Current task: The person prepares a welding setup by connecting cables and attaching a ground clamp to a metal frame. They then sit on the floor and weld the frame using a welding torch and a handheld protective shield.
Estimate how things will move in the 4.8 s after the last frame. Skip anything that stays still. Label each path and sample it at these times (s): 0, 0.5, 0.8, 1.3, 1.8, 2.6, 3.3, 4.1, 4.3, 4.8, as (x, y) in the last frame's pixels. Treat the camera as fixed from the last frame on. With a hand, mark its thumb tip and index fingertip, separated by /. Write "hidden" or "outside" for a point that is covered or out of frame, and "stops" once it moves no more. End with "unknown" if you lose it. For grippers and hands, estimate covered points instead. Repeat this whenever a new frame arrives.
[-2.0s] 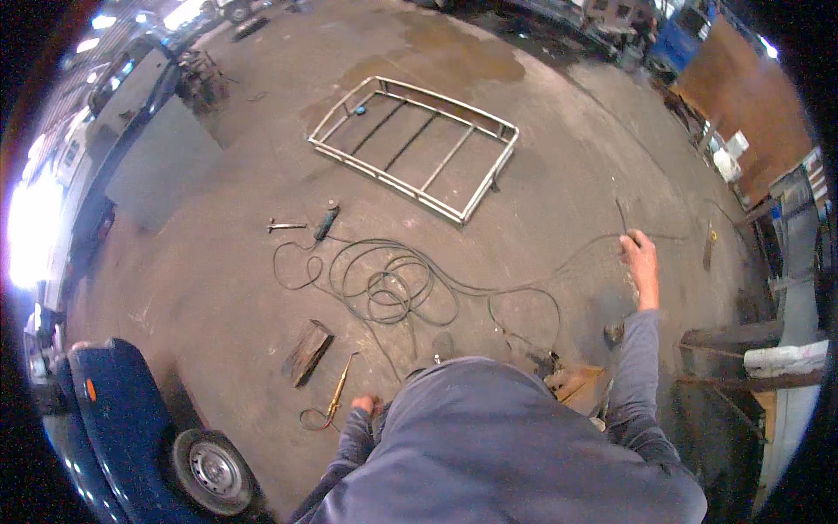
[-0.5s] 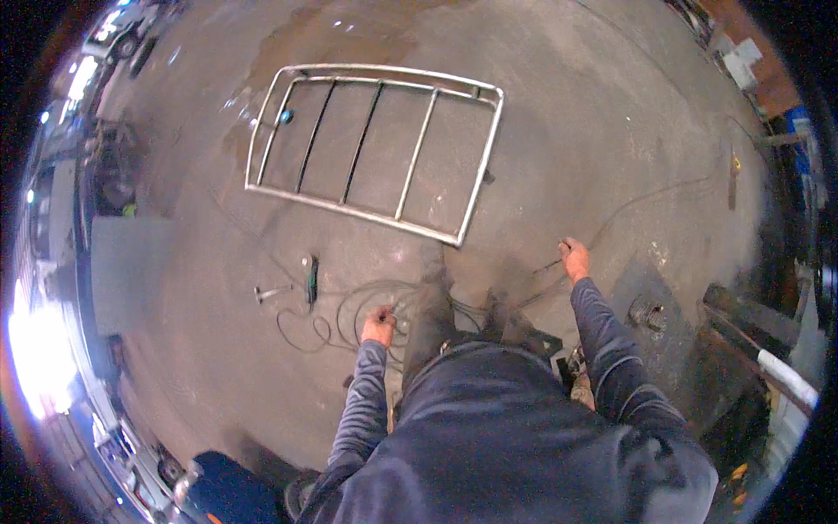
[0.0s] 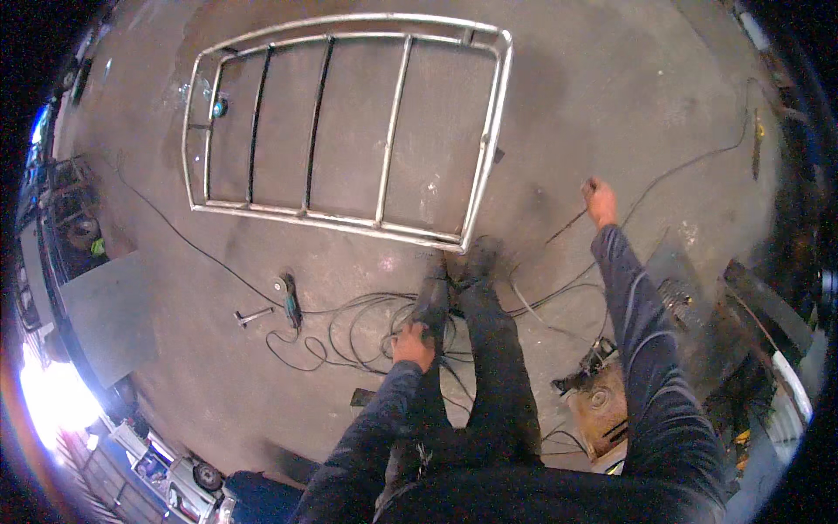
bent metal grounding rod with cable: (571, 223) (532, 196) (503, 211) (505, 214) (505, 214) (505, 214) (505, 214) (505, 214) (505, 214) (518, 213)
left hand: (428, 340)/(421, 327) (437, 322)/(426, 313) (434, 322)/(425, 313) (431, 313)/(426, 310) (369, 328)/(369, 325) (345, 271)/(349, 269) (292, 243)/(295, 242) (417, 262)/(412, 257) (448, 281)/(442, 270) (483, 228)/(463, 212)
right hand: (583, 185)/(588, 183) (545, 160)/(550, 159) (514, 177)/(518, 174) (519, 313)/(519, 312) (535, 406)/(534, 396) (593, 333)/(588, 331) (478, 418)/(481, 414) (579, 305)/(577, 299) (552, 254)/(554, 248) (505, 174)/(506, 168)

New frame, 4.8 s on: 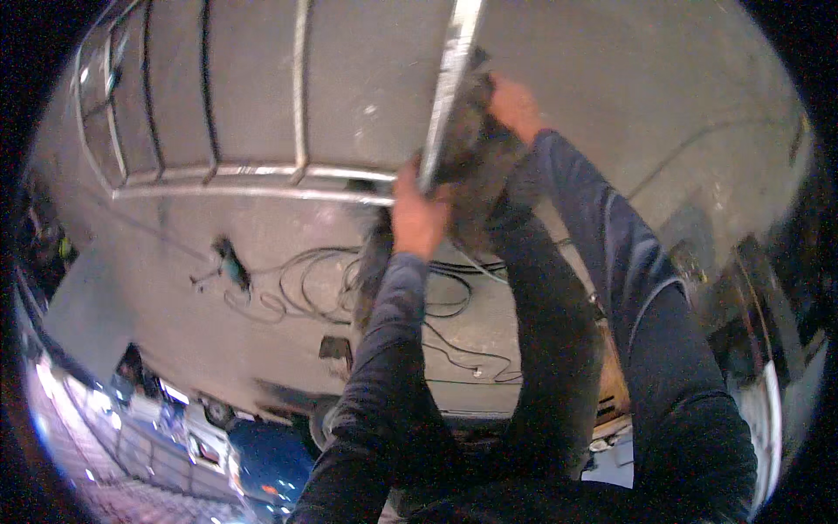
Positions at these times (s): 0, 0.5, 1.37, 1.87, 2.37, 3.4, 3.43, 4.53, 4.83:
bent metal grounding rod with cable: (510, 160) (528, 155) (502, 151) (480, 168) stops
left hand: (446, 190)/(415, 163) (477, 177)/(443, 152) (473, 158)/(453, 146) (449, 172)/(428, 153) (322, 255)/(319, 254) (684, 239)/(674, 242) (681, 237)/(671, 240) (617, 381)/(622, 375) (591, 422)/(595, 414)
right hand: (490, 94)/(493, 84) (520, 116)/(524, 114) (498, 108)/(506, 106) (585, 242)/(589, 240) (464, 439)/(457, 429) (498, 416)/(489, 410) (503, 420)/(490, 415) (439, 432)/(444, 419) (445, 465)/(446, 460)

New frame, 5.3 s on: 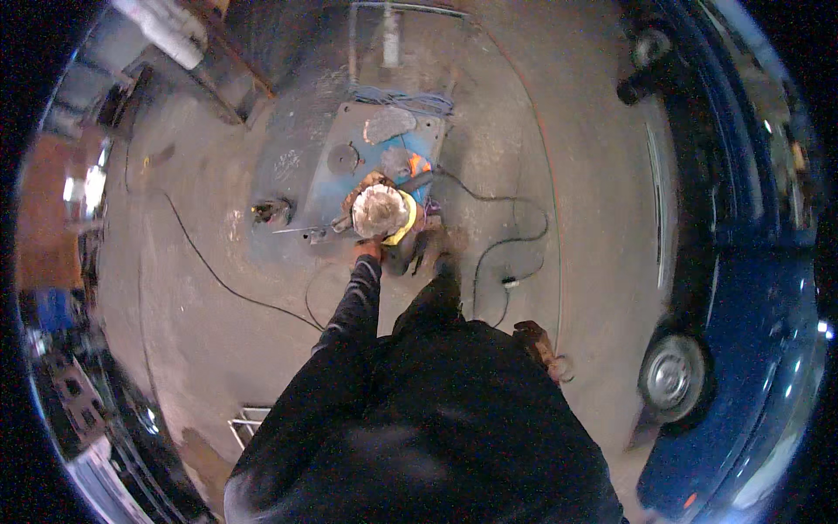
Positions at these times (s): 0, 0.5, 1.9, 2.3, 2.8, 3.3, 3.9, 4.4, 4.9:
brown handheld welding shield: (364, 193) (365, 198) (394, 202) (391, 202) (415, 211) (424, 241) (417, 346) (529, 415) (539, 406)
welding electrode holder with cable: (416, 182) (416, 182) (442, 125) (459, 129) (449, 137) (441, 147) (416, 212) (324, 298) (282, 473)
left hand: (385, 239)/(379, 238) (380, 248)/(374, 257) (395, 235)/(380, 253) (394, 227)/(385, 249) (412, 232)/(420, 234) (421, 246)/(428, 248) (423, 330)/(429, 328) (532, 390)/(533, 389) (547, 387)/(550, 385)
right hand: (523, 332)/(520, 323) (492, 203)/(489, 198) (484, 142)/(475, 134) (503, 143)/(501, 136) (486, 148)/(479, 142) (487, 155)/(479, 148) (466, 204)/(439, 194) (362, 284)/(352, 279) (300, 464)/(295, 450)

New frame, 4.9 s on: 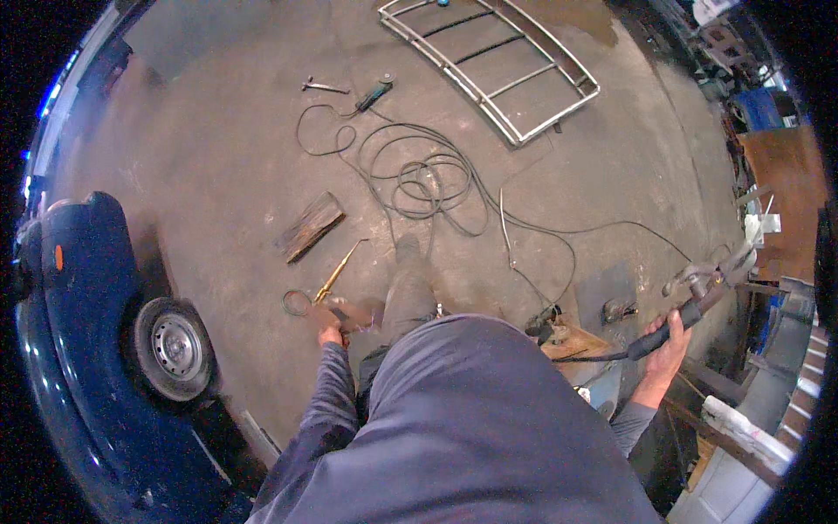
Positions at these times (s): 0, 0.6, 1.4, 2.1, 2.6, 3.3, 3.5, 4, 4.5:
brown handheld welding shield: (347, 314) (310, 192) (353, 91) outside outside outside outside (537, 12) (526, 18)
welding electrode holder with cable: (694, 304) (740, 140) (619, 1) outside outside (606, 17) (609, 13) outside (568, 7)
left hand: (338, 323)/(334, 322) (304, 205)/(300, 207) (345, 96)/(342, 100) (366, 0)/(363, 4) outside outside outside outside/(516, 3) outside/(507, 10)
right hand: (677, 311)/(674, 313) (725, 143)/(720, 144) outside/(610, 11) outside outside (597, 10)/(593, 16) (600, 7)/(596, 12) outside outside/(555, 3)

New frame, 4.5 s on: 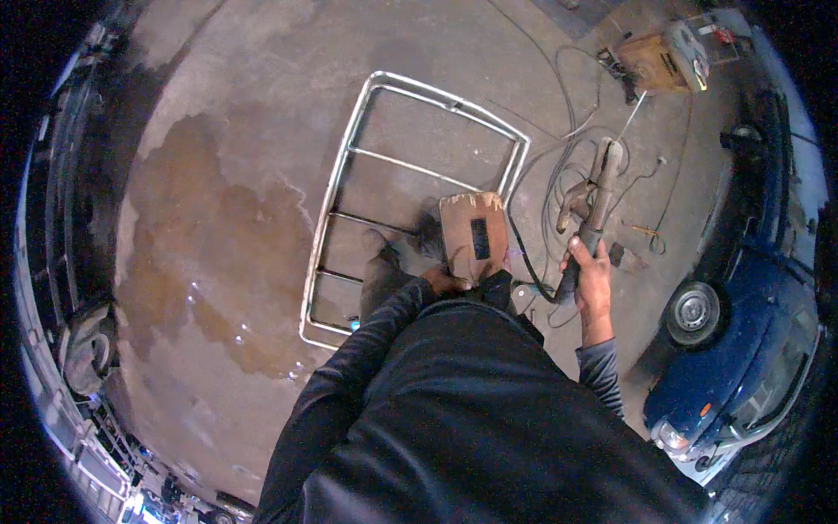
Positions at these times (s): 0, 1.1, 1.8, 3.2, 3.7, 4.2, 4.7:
brown handheld welding shield: (474, 237) (479, 270) (373, 144) (377, 131) stops
welding electrode holder with cable: (591, 220) (610, 227) (436, 153) (454, 159) stops
left hand: (470, 283)/(472, 266) (461, 317)/(465, 306) (374, 163)/(375, 157) (354, 132)/(356, 126) (367, 135)/(363, 123) stops
right hand: (575, 239)/(577, 238) (602, 255)/(602, 246) (446, 172)/(458, 161) (454, 175)/(462, 164) stops

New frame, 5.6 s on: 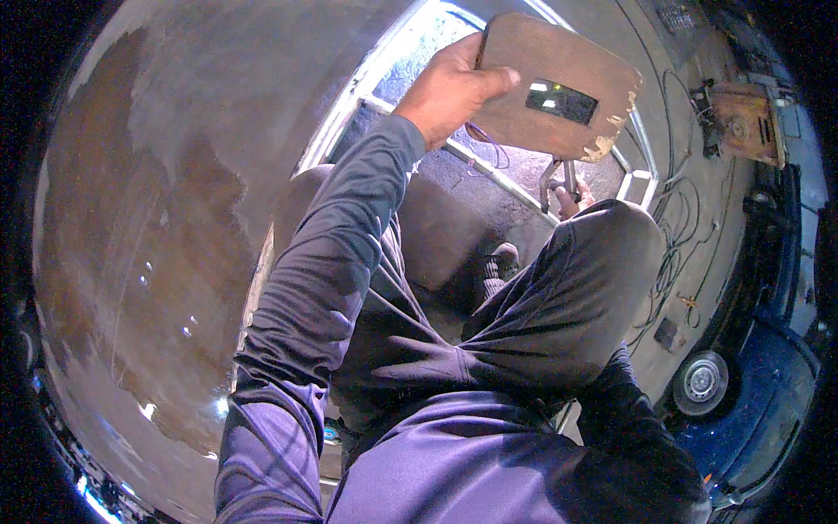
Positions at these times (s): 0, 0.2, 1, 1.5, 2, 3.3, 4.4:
brown handheld welding shield: (557, 89) (550, 80) (534, 66) (559, 89) (521, 59) (559, 102) (513, 120)
welding electrode holder with cable: (563, 183) (562, 173) (559, 167) (565, 180) (560, 171) (565, 186) (560, 201)
left hand: (515, 76)/(516, 50) (511, 69)/(510, 42) (496, 48)/(499, 15) (518, 77)/(519, 55) (490, 47)/(483, 17) (522, 92)/(521, 62) (467, 108)/(465, 65)
right hand: (556, 193)/(568, 182) (558, 193)/(571, 179) (557, 191)/(569, 179) (559, 196)/(567, 186) (557, 196)/(566, 184) (561, 198)/(568, 189) (561, 224)/(570, 206)

